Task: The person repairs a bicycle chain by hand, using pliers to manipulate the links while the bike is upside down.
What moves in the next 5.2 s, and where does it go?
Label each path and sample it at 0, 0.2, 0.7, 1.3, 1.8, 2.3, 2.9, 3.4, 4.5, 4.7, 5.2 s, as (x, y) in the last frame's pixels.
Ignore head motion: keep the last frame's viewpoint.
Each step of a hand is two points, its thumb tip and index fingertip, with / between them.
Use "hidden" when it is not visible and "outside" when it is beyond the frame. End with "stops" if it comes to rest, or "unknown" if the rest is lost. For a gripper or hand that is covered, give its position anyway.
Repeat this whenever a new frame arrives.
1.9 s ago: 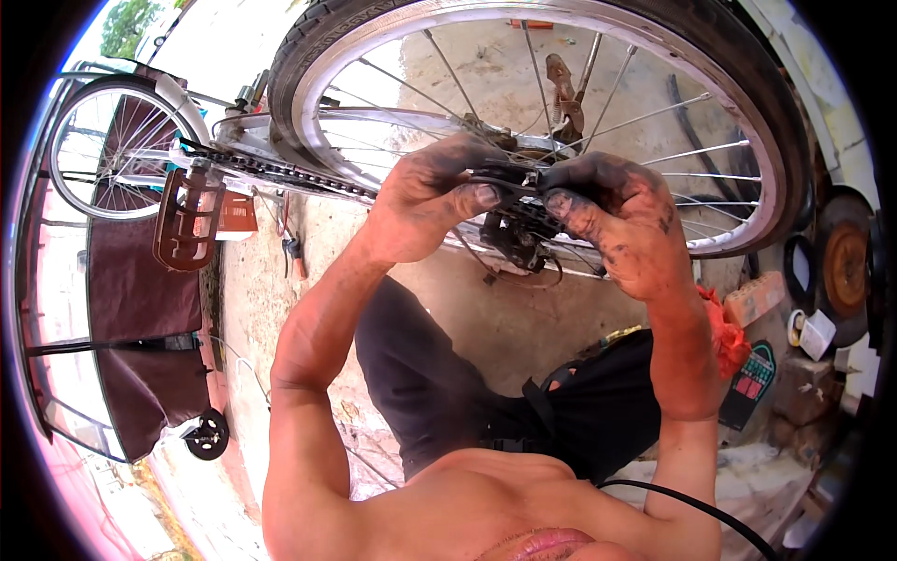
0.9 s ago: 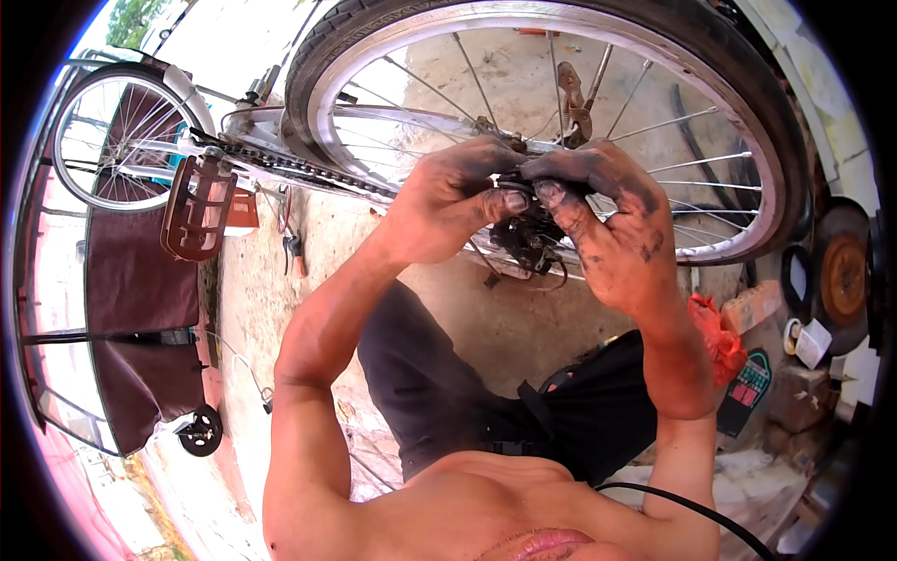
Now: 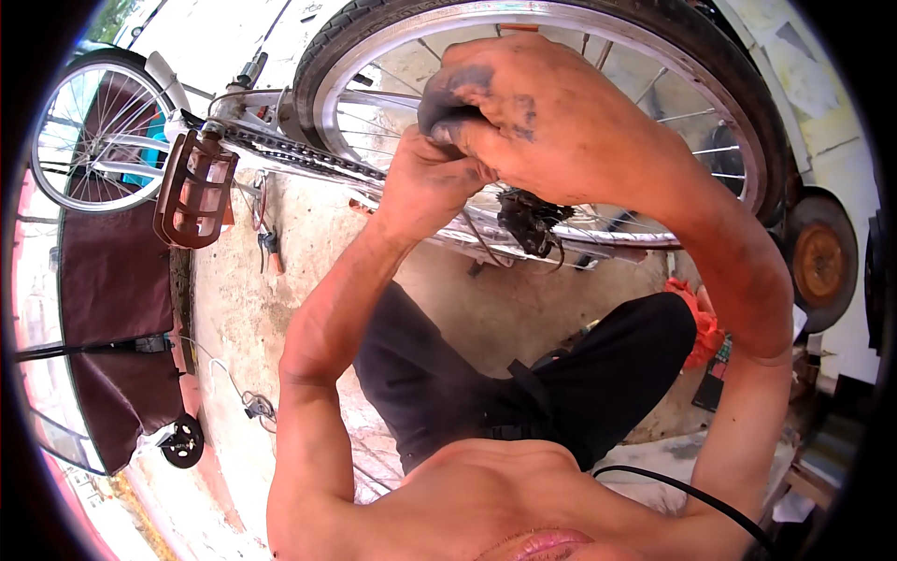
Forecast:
black bicycle chain: (362, 170) (353, 172) (449, 103) (411, 102) (375, 108) (408, 121) (486, 118) (525, 114) (491, 135) (488, 134) (478, 123)
left hand: (502, 164)/(502, 143) (485, 150)/(484, 136) (445, 115)/(450, 111) (393, 109)/(399, 99) (317, 107)/(333, 97) (339, 92)/(350, 88) (496, 63)/(498, 67) (527, 119)/(522, 83) (464, 147)/(476, 117) (461, 143)/(474, 119) (438, 136)/(450, 123)
right hand: (469, 125)/(462, 108) (461, 113)/(445, 95) (486, 138)/(482, 116) (438, 153)/(438, 152) (415, 151)/(412, 143) (455, 153)/(458, 144) (509, 169)/(488, 153) (520, 152)/(488, 137) (497, 138)/(502, 144) (498, 131)/(501, 137) (518, 127)/(501, 119)

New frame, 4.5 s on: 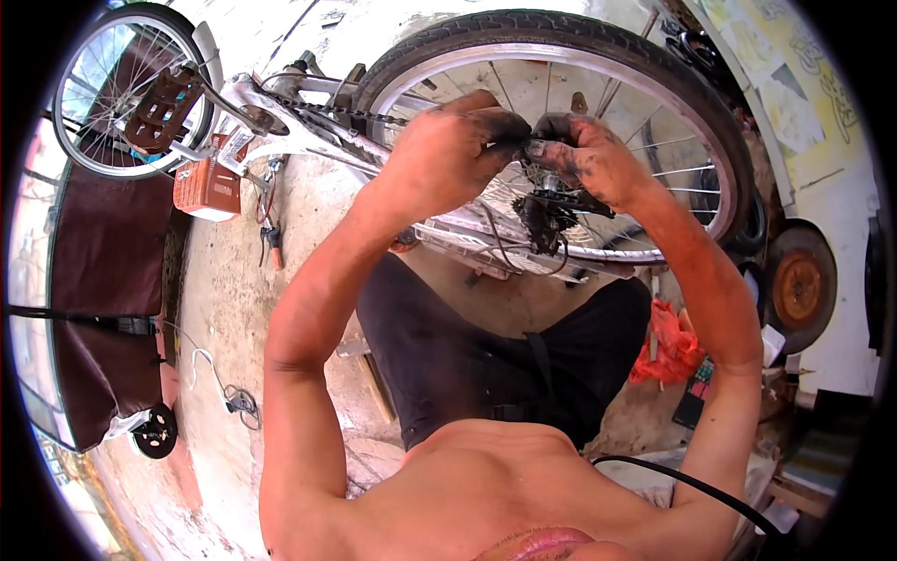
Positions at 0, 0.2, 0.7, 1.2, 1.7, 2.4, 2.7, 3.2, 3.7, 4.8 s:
black bicycle chain: (527, 146) (525, 144) (519, 135) (518, 144) (523, 154) (527, 158) (521, 161) (515, 156) (509, 150) (512, 136)
left hand: (507, 152)/(519, 129) (506, 148)/(517, 131) (489, 140)/(498, 132) (498, 141)/(501, 134) (507, 143)/(512, 132) (513, 152)/(522, 138) (500, 152)/(508, 139) (499, 152)/(506, 143) (494, 147)/(500, 143) (504, 135)/(506, 118)
right hand: (531, 148)/(531, 156) (533, 143)/(531, 150) (548, 142)/(534, 135) (540, 147)/(528, 144) (540, 158)/(527, 149) (553, 164)/(536, 152) (539, 161)/(529, 156) (527, 152)/(517, 153) (521, 160)/(518, 152) (528, 128)/(499, 98)

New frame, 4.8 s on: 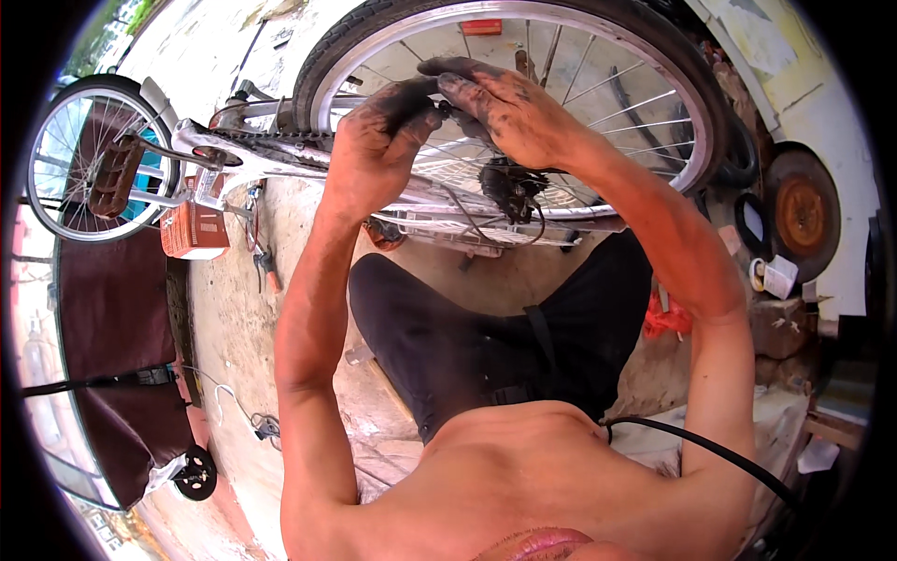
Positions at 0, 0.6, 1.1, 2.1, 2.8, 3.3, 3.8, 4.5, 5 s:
black bicycle chain: (446, 109) (360, 97) (354, 115) (379, 96) (423, 131) (413, 144) (426, 122) (425, 120) (435, 125)
left hand: (435, 110)/(436, 93) (383, 94)/(391, 84) (389, 118)/(389, 109) (363, 91)/(368, 83) (266, 90)/(275, 87) (264, 99)/(273, 90) (280, 78)/(286, 79) (321, 96)/(324, 90) (323, 98)/(324, 88)
right hand: (460, 97)/(424, 75) (363, 97)/(361, 76) (376, 109)/(342, 91) (437, 159)/(448, 81) (529, 215)/(526, 200) (522, 229)/(514, 218) (533, 192)/(525, 180) (526, 212)/(525, 199) (542, 223)/(542, 210)

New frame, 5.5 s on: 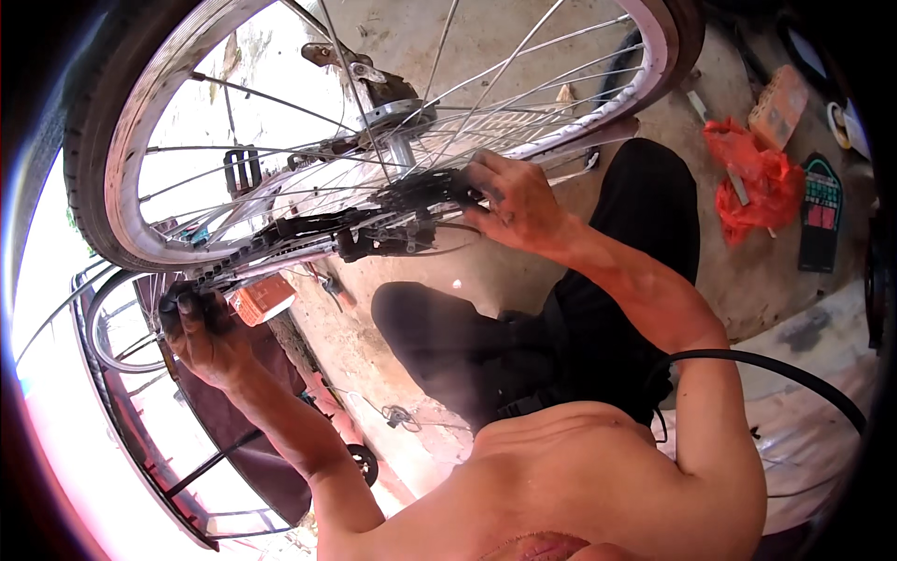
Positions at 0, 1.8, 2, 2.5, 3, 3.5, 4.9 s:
black bicycle chain: (266, 238) (261, 245) (251, 250) (256, 241) (242, 253) (243, 254) (282, 269)
left hand: (182, 301)/(178, 288) (172, 322)/(172, 302) (167, 329)/(163, 306) (175, 319)/(170, 306) (173, 325)/(169, 315) (179, 325)/(179, 312) (184, 347)/(180, 319)
right hand: (472, 211)/(468, 185) (458, 210)/(462, 190) (455, 211)/(461, 196) (438, 211)/(413, 196) (430, 206)/(413, 191) (439, 202)/(407, 185) (419, 229)/(426, 216)

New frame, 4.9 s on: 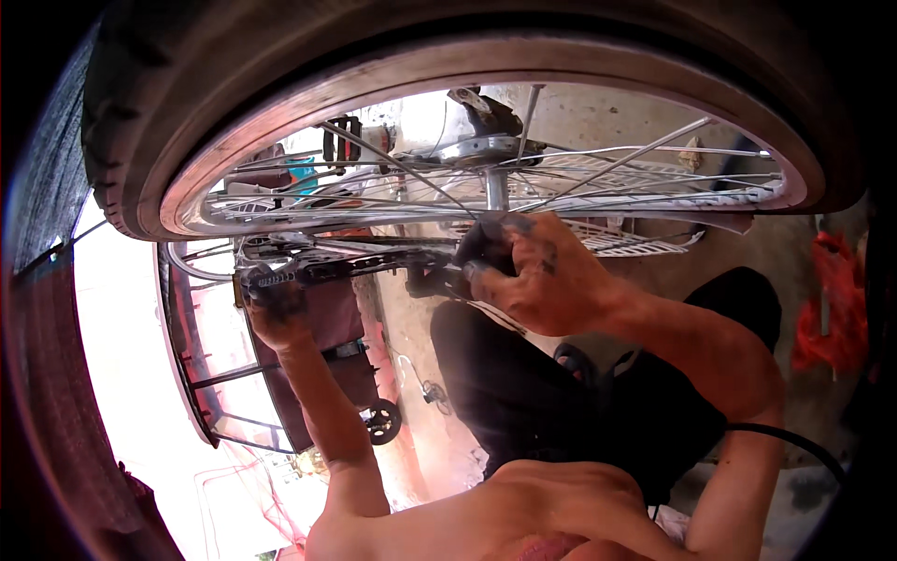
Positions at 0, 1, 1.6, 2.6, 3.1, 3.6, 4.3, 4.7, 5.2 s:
black bicycle chain: (350, 266) (319, 270) (275, 270) (293, 255) (278, 242) (273, 245) (275, 257) (271, 260) (273, 247)
left hand: (248, 297)/(250, 273) (244, 282)/(242, 261) (264, 255)/(261, 244) (256, 249)/(262, 227) (242, 237)/(250, 222) (236, 237)/(247, 224) (231, 249)/(238, 235) (233, 251)/(238, 239) (276, 258)/(261, 246)
right hand: (483, 281)/(496, 267) (501, 276)/(499, 242) (298, 310)/(270, 280) (295, 254)/(306, 239) (292, 244)/(300, 234) (273, 244)/(297, 236) (275, 259)/(300, 235) (275, 265)/(293, 246) (270, 247)/(284, 240)

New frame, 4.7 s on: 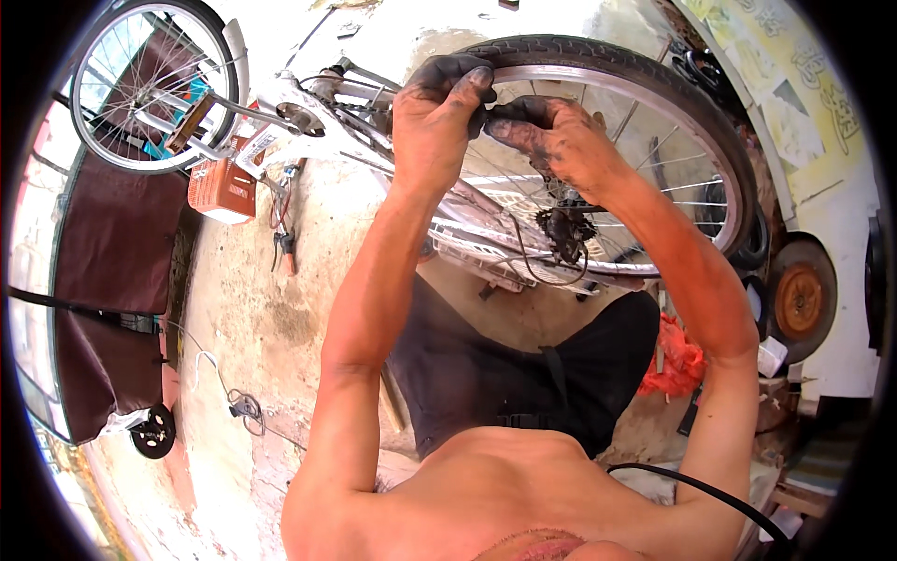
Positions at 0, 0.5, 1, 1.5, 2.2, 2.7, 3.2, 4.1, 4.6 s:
black bicycle chain: (485, 121) (532, 123) (525, 131) (527, 151) (517, 151) (518, 156) (517, 173) (515, 188) (508, 181)
left hand: (482, 74)/(482, 71) (511, 129)/(512, 107) (503, 146)/(507, 132) (496, 151)/(503, 135) (502, 163)/(505, 148) (499, 168)/(503, 152) (498, 184)/(509, 167) (495, 195)/(501, 185) (490, 184)/(499, 173)
right hand: (496, 130)/(493, 131) (533, 120)/(527, 126) (535, 138)/(531, 141) (547, 152)/(534, 152) (529, 168)/(527, 148) (531, 171)/(528, 153) (532, 192)/(534, 174) (533, 210)/(531, 194) (525, 196)/(523, 181)

